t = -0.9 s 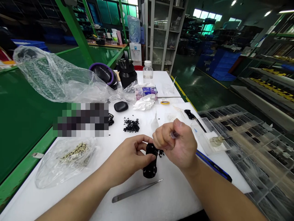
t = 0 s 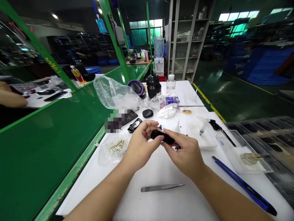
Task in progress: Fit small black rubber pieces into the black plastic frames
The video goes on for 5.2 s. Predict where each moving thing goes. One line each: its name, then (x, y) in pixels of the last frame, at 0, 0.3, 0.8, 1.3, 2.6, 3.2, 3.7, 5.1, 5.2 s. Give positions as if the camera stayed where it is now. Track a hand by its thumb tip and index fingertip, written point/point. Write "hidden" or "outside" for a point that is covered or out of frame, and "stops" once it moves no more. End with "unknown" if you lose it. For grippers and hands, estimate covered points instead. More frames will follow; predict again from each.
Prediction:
black plastic frame: (162, 137) (165, 136) (162, 142) (162, 144) (165, 138) (161, 140) stops
tiny brass piece: hidden hidden hidden (115, 137) (147, 135) (152, 135) stops
left hand: (163, 137)/(158, 124) (118, 138)/(118, 142) (120, 144)/(117, 147) (118, 136)/(116, 142) (147, 132)/(148, 136) (153, 134)/(152, 137) stops
right hand: (164, 143)/(161, 130) (167, 143)/(165, 128) (164, 148)/(160, 134) (164, 151)/(159, 136) (164, 145)/(163, 132) (160, 149)/(159, 134) (159, 149)/(158, 133) (161, 148)/(159, 133) (161, 148)/(158, 133)

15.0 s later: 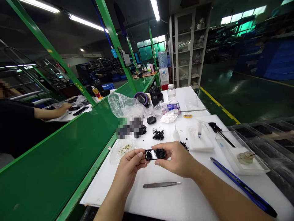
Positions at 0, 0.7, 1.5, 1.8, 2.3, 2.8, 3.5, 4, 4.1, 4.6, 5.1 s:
black plastic frame: (155, 155) (155, 156) (138, 135) (139, 129) (140, 131) stops
left hand: (144, 152)/(146, 152) (146, 153)/(147, 154) (140, 140)/(138, 137) (138, 130)/(136, 132) (137, 127)/(134, 129) (121, 129)/(121, 130) stops
right hand: (155, 164)/(150, 151) (157, 164)/(150, 153) (158, 162)/(156, 141) (159, 164)/(154, 154) (160, 163)/(155, 154) (159, 162)/(155, 156) (160, 162)/(157, 157) (160, 162)/(158, 157) (160, 162)/(158, 157) (161, 167)/(165, 170) (160, 174)/(166, 173)

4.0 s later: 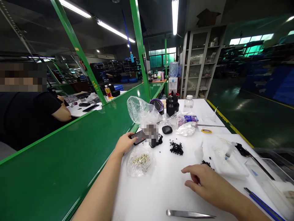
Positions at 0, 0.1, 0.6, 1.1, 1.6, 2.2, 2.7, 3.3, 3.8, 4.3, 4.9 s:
metal tweezers: (190, 214) (190, 214) (190, 214) (190, 214) (190, 214) (190, 214) (190, 214) (190, 214) (188, 213) (189, 197) (186, 179)
right hand: (187, 182)/(182, 174) (187, 181)/(182, 174) (189, 189)/(194, 194) (191, 198)/(197, 198) (193, 203)/(193, 200) (196, 205)/(189, 195) (195, 203)/(189, 194) (196, 207)/(195, 201) (194, 217)/(189, 208) (193, 201)/(191, 200) (191, 184)/(193, 188)

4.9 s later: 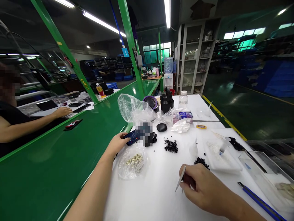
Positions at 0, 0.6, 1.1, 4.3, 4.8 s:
metal tweezers: (181, 179) (181, 178) (188, 177) (197, 196) (197, 196)
left hand: (130, 138)/(129, 135) (130, 135)/(128, 135) (145, 140)/(144, 143) (159, 157)/(164, 164) (159, 157)/(161, 164)
right hand: (185, 184)/(186, 188) (185, 183)/(181, 184) (184, 173)/(193, 182) unknown

